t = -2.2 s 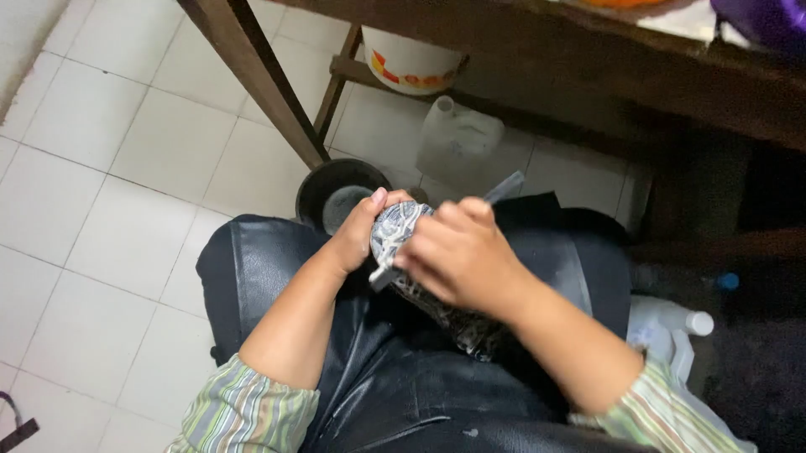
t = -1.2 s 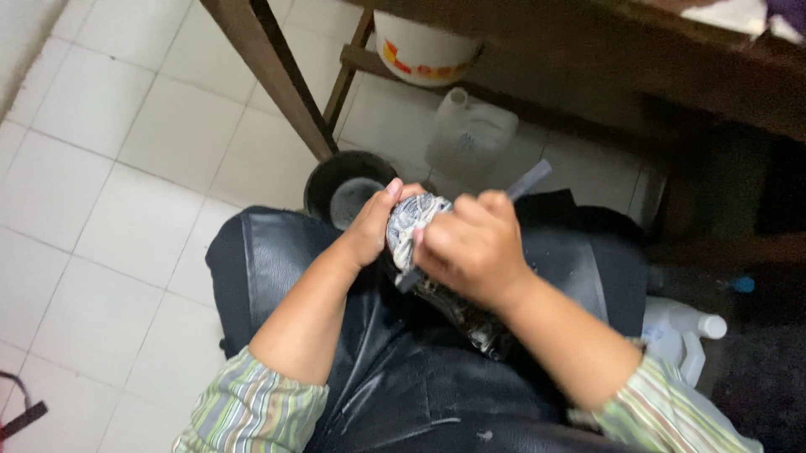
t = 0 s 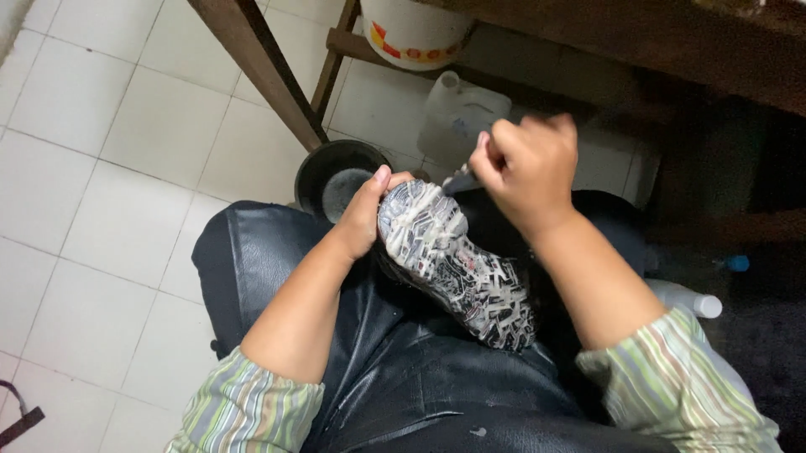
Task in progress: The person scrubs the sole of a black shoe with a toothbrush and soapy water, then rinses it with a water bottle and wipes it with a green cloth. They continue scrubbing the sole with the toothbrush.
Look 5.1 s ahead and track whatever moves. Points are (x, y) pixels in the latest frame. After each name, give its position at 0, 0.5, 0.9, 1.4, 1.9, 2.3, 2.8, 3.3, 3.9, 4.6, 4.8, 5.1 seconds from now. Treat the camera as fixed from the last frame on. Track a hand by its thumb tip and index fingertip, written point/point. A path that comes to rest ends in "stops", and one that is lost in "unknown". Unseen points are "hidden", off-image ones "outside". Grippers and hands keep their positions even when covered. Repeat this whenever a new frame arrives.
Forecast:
black toothbrush: (516, 156) (459, 202) (485, 173) (480, 193) (499, 178) (508, 168) (452, 176) (530, 179) (505, 179) (513, 162) (464, 211) (452, 206)
right hand: (480, 142)/(502, 167) (399, 216)/(429, 227) (432, 171)/(445, 182) (428, 188)/(456, 209) (448, 173)/(467, 190) (465, 161)/(486, 180) (395, 204)/(402, 213) (450, 202)/(478, 211) (455, 195)/(463, 195) (465, 174)/(476, 174) (406, 235)/(423, 234) (399, 235)/(413, 234)

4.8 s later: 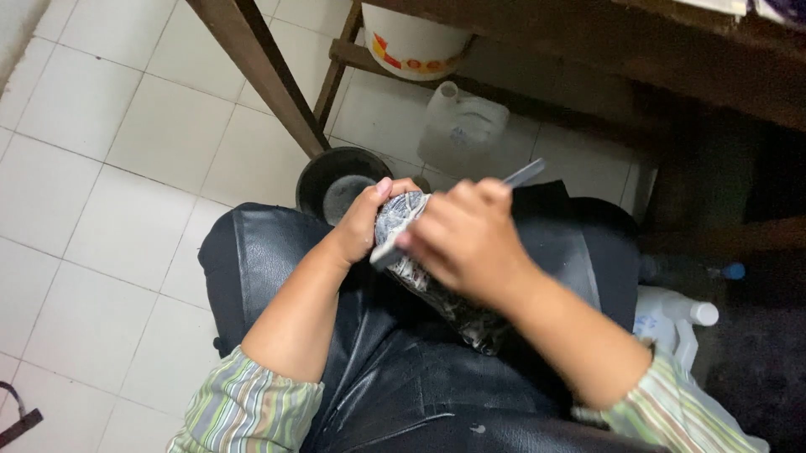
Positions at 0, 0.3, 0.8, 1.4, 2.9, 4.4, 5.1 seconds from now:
black toothbrush: (460, 214) (449, 209) (486, 168) (477, 166) (462, 193) (484, 173) (471, 184)
left hand: (393, 180)/(425, 208) (390, 178)/(421, 207) (393, 180)/(428, 203) (391, 177)/(435, 186) (396, 191)/(421, 209) stops
right hand: (403, 237)/(420, 237) (396, 237)/(410, 236) (427, 183)/(444, 185) (416, 184)/(434, 185) (409, 216)/(427, 215) (446, 182)/(460, 178) (418, 210)/(436, 209)

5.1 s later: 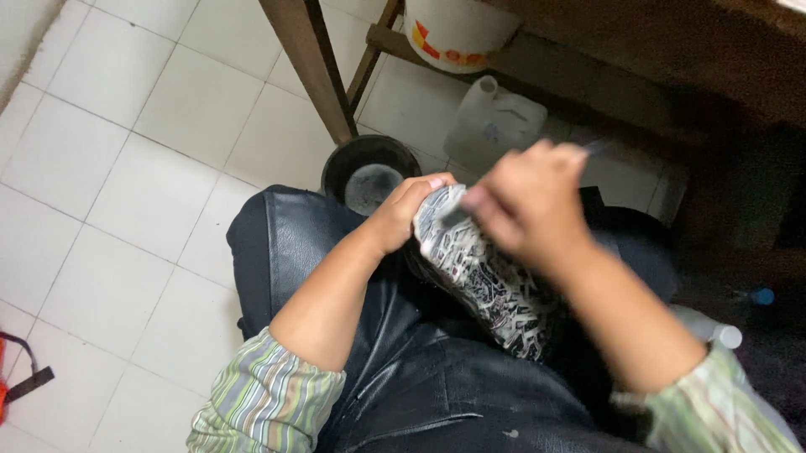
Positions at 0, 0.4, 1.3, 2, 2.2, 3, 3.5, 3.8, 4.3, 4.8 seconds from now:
black toothbrush: (519, 184) (506, 199) (568, 168) (568, 177) (527, 201) (567, 175) (519, 231) (527, 229) (566, 189) (535, 238)
right hand: (461, 205)/(478, 206) (454, 216)/(471, 221) (534, 153)/(554, 177) (542, 163)/(556, 186) (484, 186)/(501, 210) (541, 157)/(559, 185) (464, 234)/(486, 257) (467, 232)/(490, 251) (530, 179)/(543, 197) (480, 234)/(499, 260)

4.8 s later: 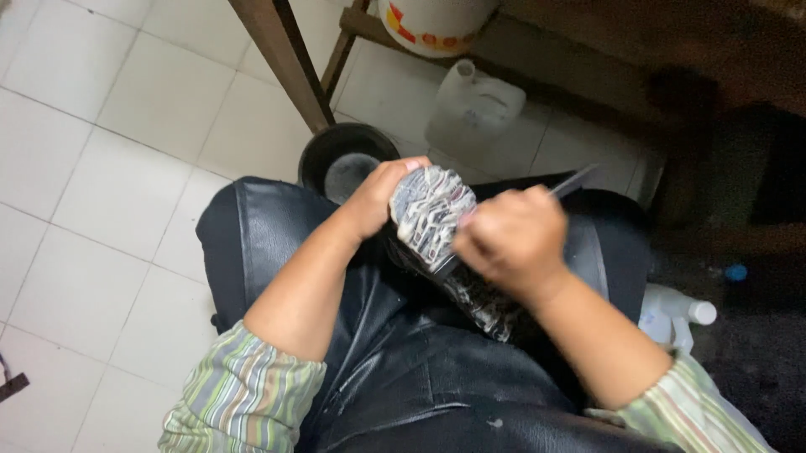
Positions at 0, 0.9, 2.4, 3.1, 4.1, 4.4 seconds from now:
black toothbrush: (514, 221) (552, 176) (538, 232) (546, 263) outside outside
left hand: (419, 163)/(434, 184) (419, 165)/(437, 185) (417, 164)/(434, 184) (416, 169)/(422, 178) outside outside
right hand: (459, 219)/(479, 245) (515, 164)/(534, 191) (492, 227)/(506, 240) (501, 250)/(524, 274) outside outside

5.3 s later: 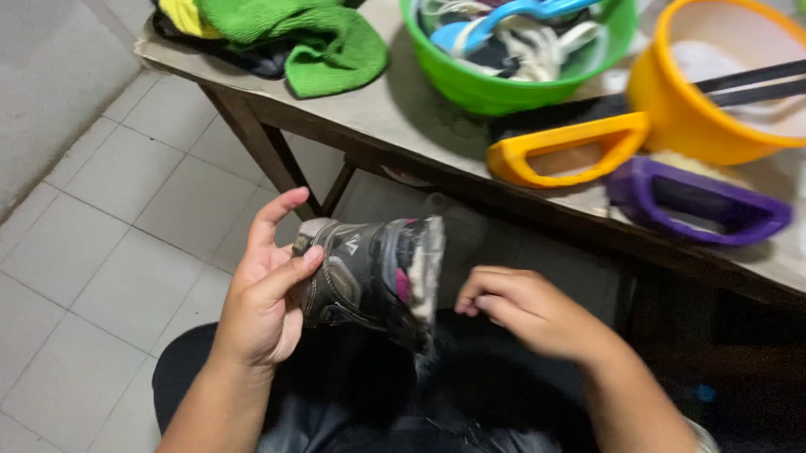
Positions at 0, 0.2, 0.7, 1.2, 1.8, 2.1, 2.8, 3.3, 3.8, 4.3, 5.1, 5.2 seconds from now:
clear plastic water bottle: hidden (403, 280) (407, 279) (406, 274) (374, 260) (373, 261) (373, 259) (372, 258) (375, 267) (376, 254) (375, 274) (379, 279)
left hand: (319, 253)/(303, 193) (293, 247)/(273, 211) (279, 248)/(269, 229) (277, 255)/(273, 237) (293, 247)/(297, 226) (298, 249)/(303, 227) (306, 250)/(312, 229) (309, 250)/(315, 229) (305, 245)/(311, 224) (303, 249)/(311, 226) (231, 240)/(245, 215) (226, 240)/(240, 216)
right hand: (477, 298)/(466, 315) (423, 286)/(425, 294) (394, 285)/(406, 276) (394, 285)/(401, 266) (359, 284)/(376, 280) (362, 286)/(383, 283) (359, 284)/(384, 281) (357, 284)/(381, 281) (361, 290)/(383, 287) (363, 275)/(387, 275) (364, 290)/(376, 282) (364, 295)/(375, 279)

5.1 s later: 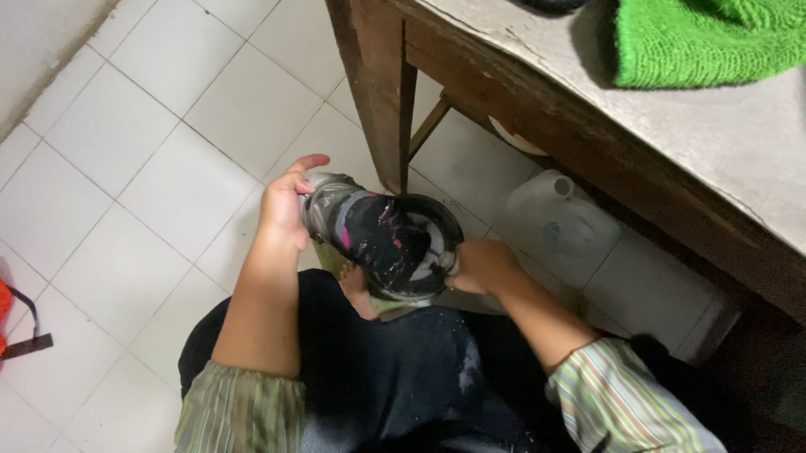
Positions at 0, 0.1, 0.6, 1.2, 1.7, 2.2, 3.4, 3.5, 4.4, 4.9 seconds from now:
clear plastic water bottle: (466, 268) (466, 271) (479, 271) hidden hidden outside hidden hidden hidden hidden
green cloth: (708, 40) (708, 40) (708, 40) (708, 40) outside outside (472, 297) (476, 314) (399, 373) (455, 345)
left hand: (304, 193)/(322, 159) (299, 193)/(317, 160) (349, 219)/(357, 187) (371, 235)/(367, 172) (269, 210)/(230, 20) (263, 123)/(234, 12) (337, 240)/(306, 219) (344, 255)/(316, 231) (265, 314)/(259, 294) (250, 320)/(244, 303)
right hand: (448, 283)/(460, 272) (444, 285)/(456, 264) (471, 276)/(485, 252) (508, 264)/(478, 235) (573, 2)/outside unknown

